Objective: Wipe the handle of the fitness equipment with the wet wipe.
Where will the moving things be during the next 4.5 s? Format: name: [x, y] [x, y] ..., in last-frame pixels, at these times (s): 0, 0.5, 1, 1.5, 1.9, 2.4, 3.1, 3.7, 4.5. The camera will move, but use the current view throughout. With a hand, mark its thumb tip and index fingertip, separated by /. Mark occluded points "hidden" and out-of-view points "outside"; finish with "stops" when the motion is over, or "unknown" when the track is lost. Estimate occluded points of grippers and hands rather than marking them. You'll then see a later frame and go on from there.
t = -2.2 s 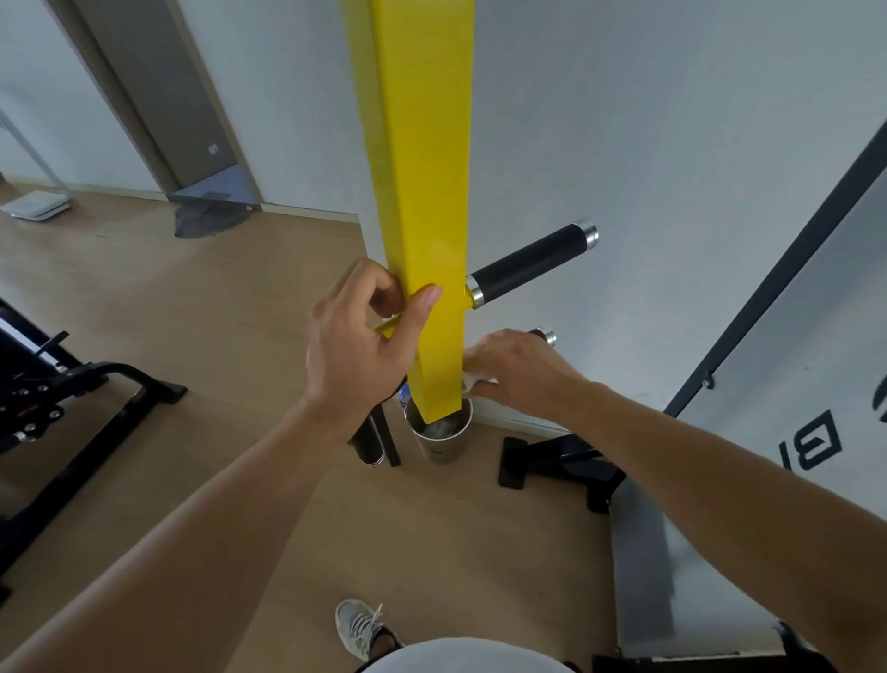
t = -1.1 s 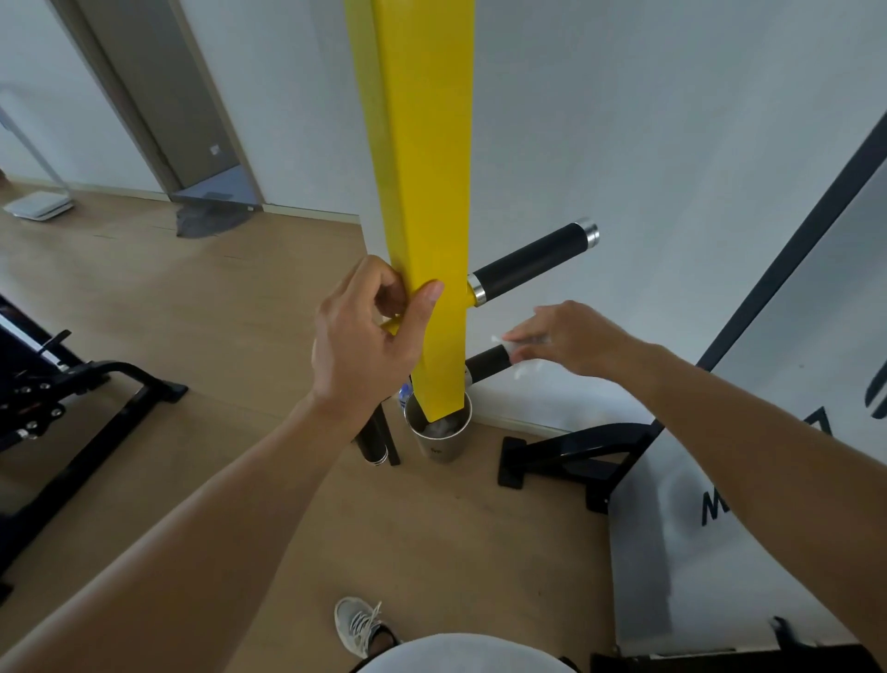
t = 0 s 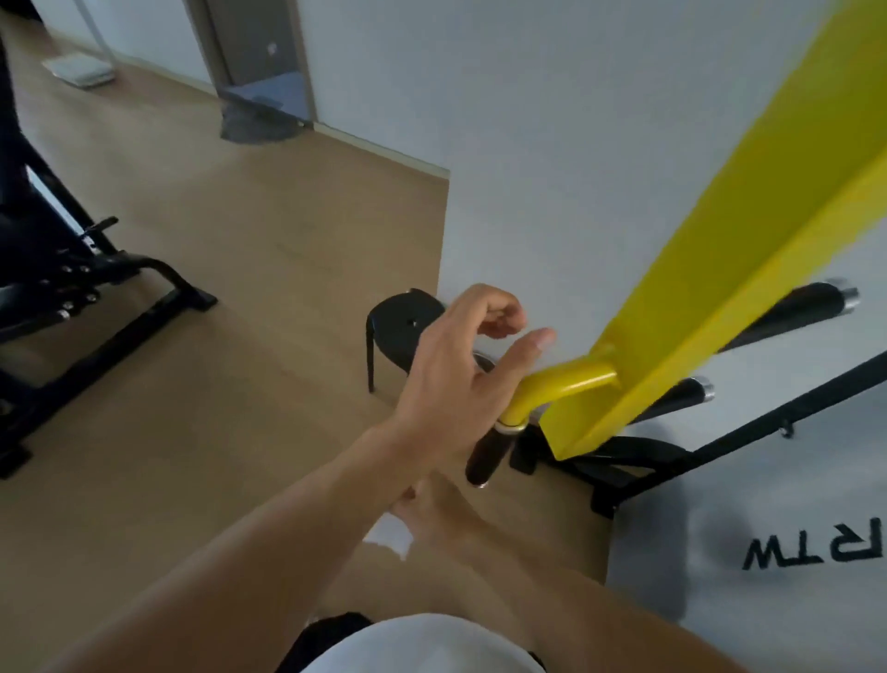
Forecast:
white wet wipe: [389, 534] [87, 376] outside outside outside outside outside outside outside
left hand: [544, 330]/[521, 324] [63, 349]/[89, 367] outside/[7, 304] outside outside outside outside outside outside
right hand: [383, 496]/[391, 501] [106, 348]/[86, 363] [4, 291]/outside outside outside outside outside outside outside

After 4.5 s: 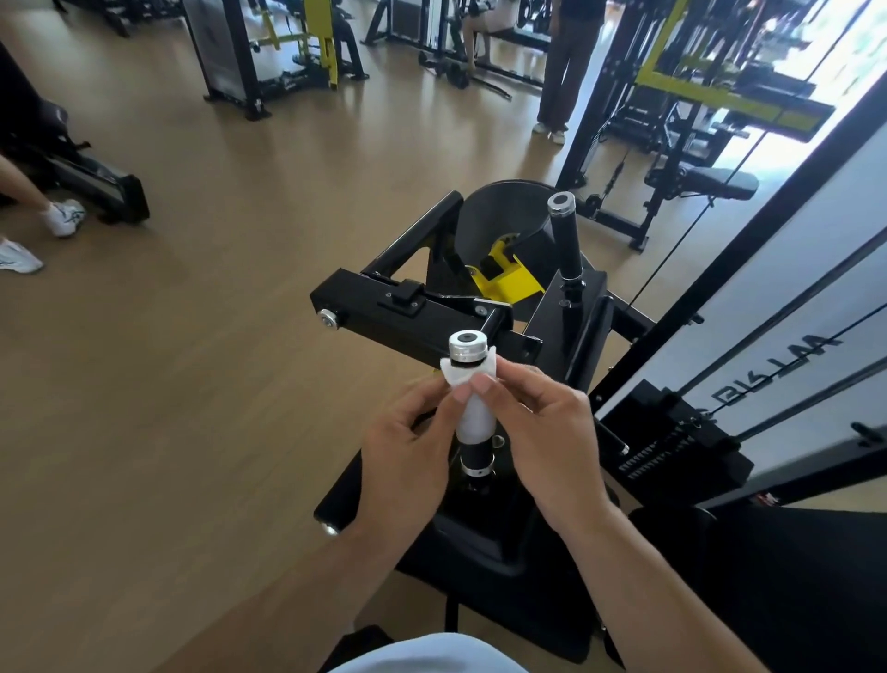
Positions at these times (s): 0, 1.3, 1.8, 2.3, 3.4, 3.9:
white wet wipe: [473, 400] [472, 388] [470, 408] [473, 423] [475, 417] [475, 389]
left hand: [464, 389]/[472, 368] [459, 383]/[458, 354] [463, 411]/[454, 369] [455, 415]/[454, 382] [469, 401]/[466, 366] [468, 388]/[453, 345]
right hand: [484, 380]/[478, 360] [487, 377]/[490, 347] [486, 403]/[494, 365] [488, 408]/[494, 381] [489, 400]/[496, 370] [493, 373]/[503, 341]

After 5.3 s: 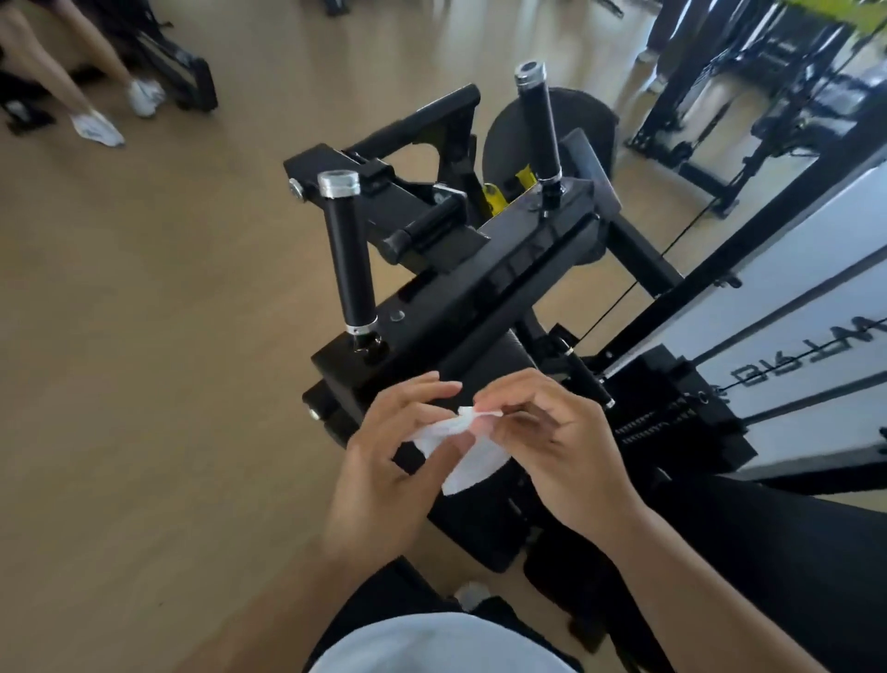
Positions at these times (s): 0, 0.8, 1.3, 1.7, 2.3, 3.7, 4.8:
white wet wipe: [464, 448] [555, 278] [547, 138] [541, 98] [546, 139] [538, 135] [534, 134]
left hand: [468, 429]/[465, 420] [512, 271]/[505, 241] [544, 84]/[533, 39] [525, 88]/[524, 60] [529, 86]/[524, 57] [542, 66]/[536, 54] [535, 70]/[532, 56]
right hand: [480, 420]/[474, 409] [585, 270]/[572, 263] [552, 136]/[543, 134] [532, 104]/[542, 78] [540, 134]/[548, 107] [526, 131]/[545, 98] [540, 126]/[545, 102]

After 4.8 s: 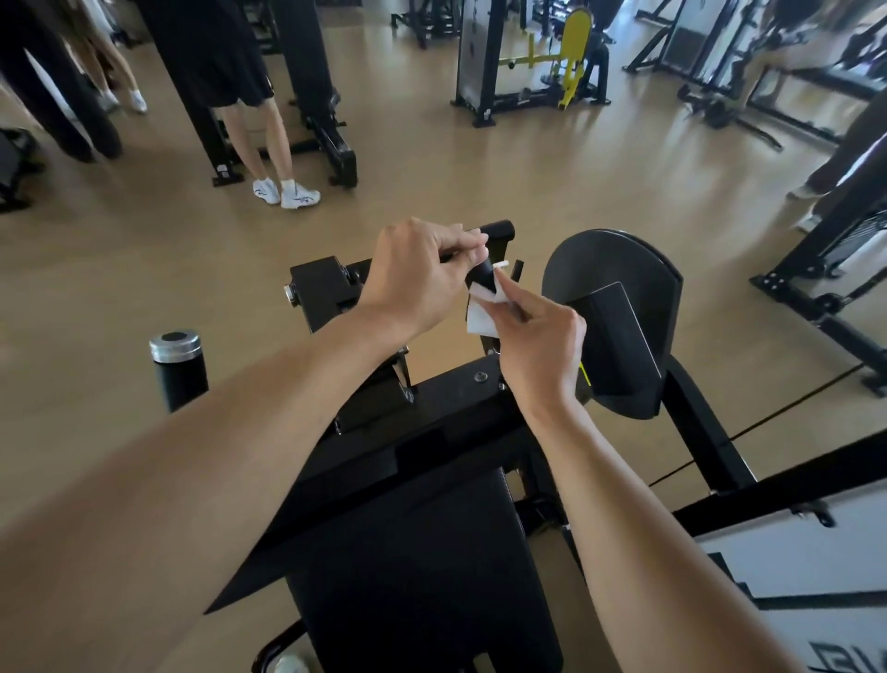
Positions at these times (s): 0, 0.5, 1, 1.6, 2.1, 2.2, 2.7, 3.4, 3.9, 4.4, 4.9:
white wet wipe: [485, 305] [479, 298] [479, 291] [503, 340] [482, 545] [488, 573] [524, 625] [628, 549] [565, 531] [568, 542] [574, 558]
left hand: [476, 250]/[480, 234] [477, 251]/[480, 233] [476, 247]/[481, 233] [460, 270]/[476, 253] [482, 491]/[498, 513] [486, 523]/[488, 548] [533, 591]/[524, 594] [544, 563]/[564, 523] [546, 545]/[566, 506] stops
right hand: [489, 300]/[507, 275] [485, 284]/[498, 254] [462, 283]/[489, 247] [513, 338]/[521, 309] [517, 532]/[501, 526] [535, 559]/[506, 543] [561, 620]/[529, 599] [625, 545]/[626, 539] [560, 535]/[573, 521] [572, 552]/[581, 539] [577, 569]/[588, 555]

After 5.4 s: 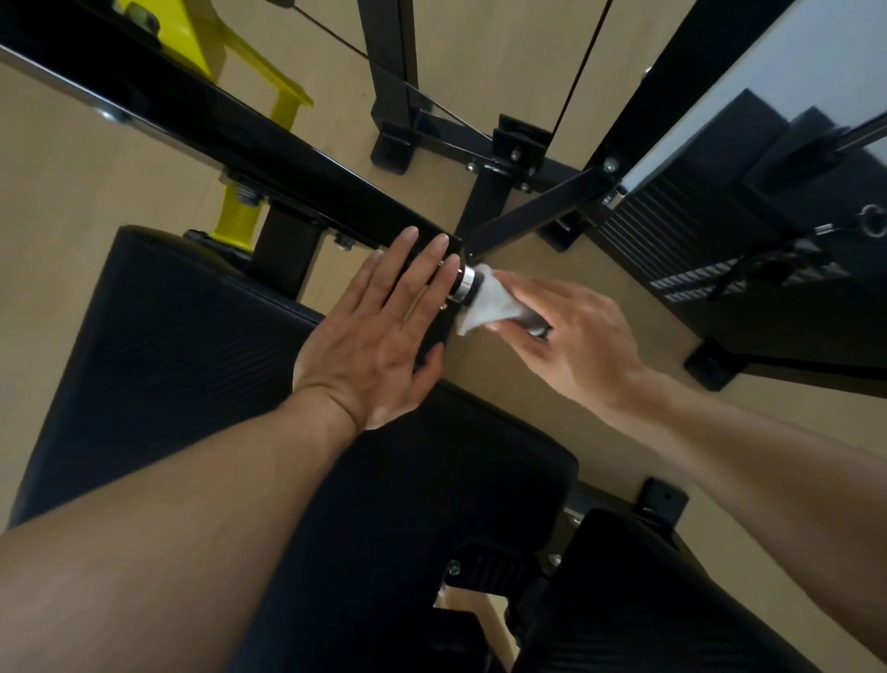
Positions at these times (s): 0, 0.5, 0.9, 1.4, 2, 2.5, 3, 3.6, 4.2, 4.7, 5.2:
white wet wipe: [491, 304] [475, 295] [471, 291] [471, 292] [466, 285] [478, 291] [676, 395] outside outside outside outside
left hand: [439, 342]/[443, 251] [434, 342]/[445, 251] [435, 344]/[443, 251] [429, 344]/[445, 253] [427, 343]/[446, 251] [432, 342]/[443, 251] [417, 569]/[385, 484] outside outside outside outside
right hand: [499, 322]/[502, 276] [477, 327]/[488, 269] [467, 311]/[474, 263] [471, 308]/[474, 258] [467, 308]/[473, 253] [461, 307]/[466, 242] [615, 400]/[608, 375] outside outside outside outside

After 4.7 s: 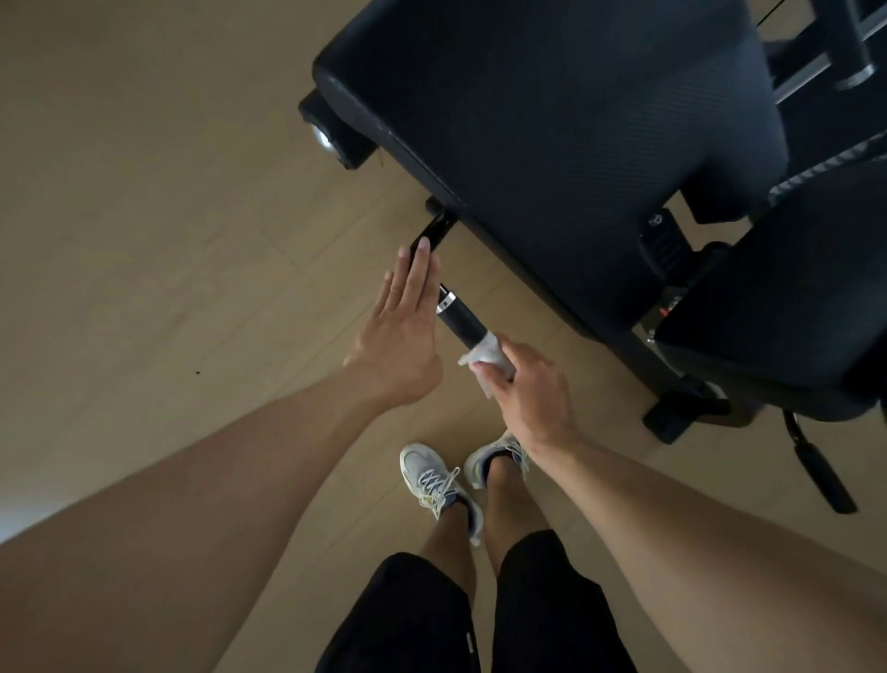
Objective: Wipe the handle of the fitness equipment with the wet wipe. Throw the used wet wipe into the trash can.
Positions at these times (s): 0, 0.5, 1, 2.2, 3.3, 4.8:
white wet wipe: [486, 359] [501, 371] [502, 369] [484, 351] [495, 367] outside
left hand: [418, 347]/[425, 253] [410, 347]/[428, 252] [409, 345]/[429, 253] [418, 350]/[433, 252] [419, 344]/[431, 253] outside
right hand: [476, 359]/[486, 345] [493, 380]/[504, 357] [494, 375]/[506, 348] [471, 353]/[487, 330] [484, 365]/[492, 344] outside

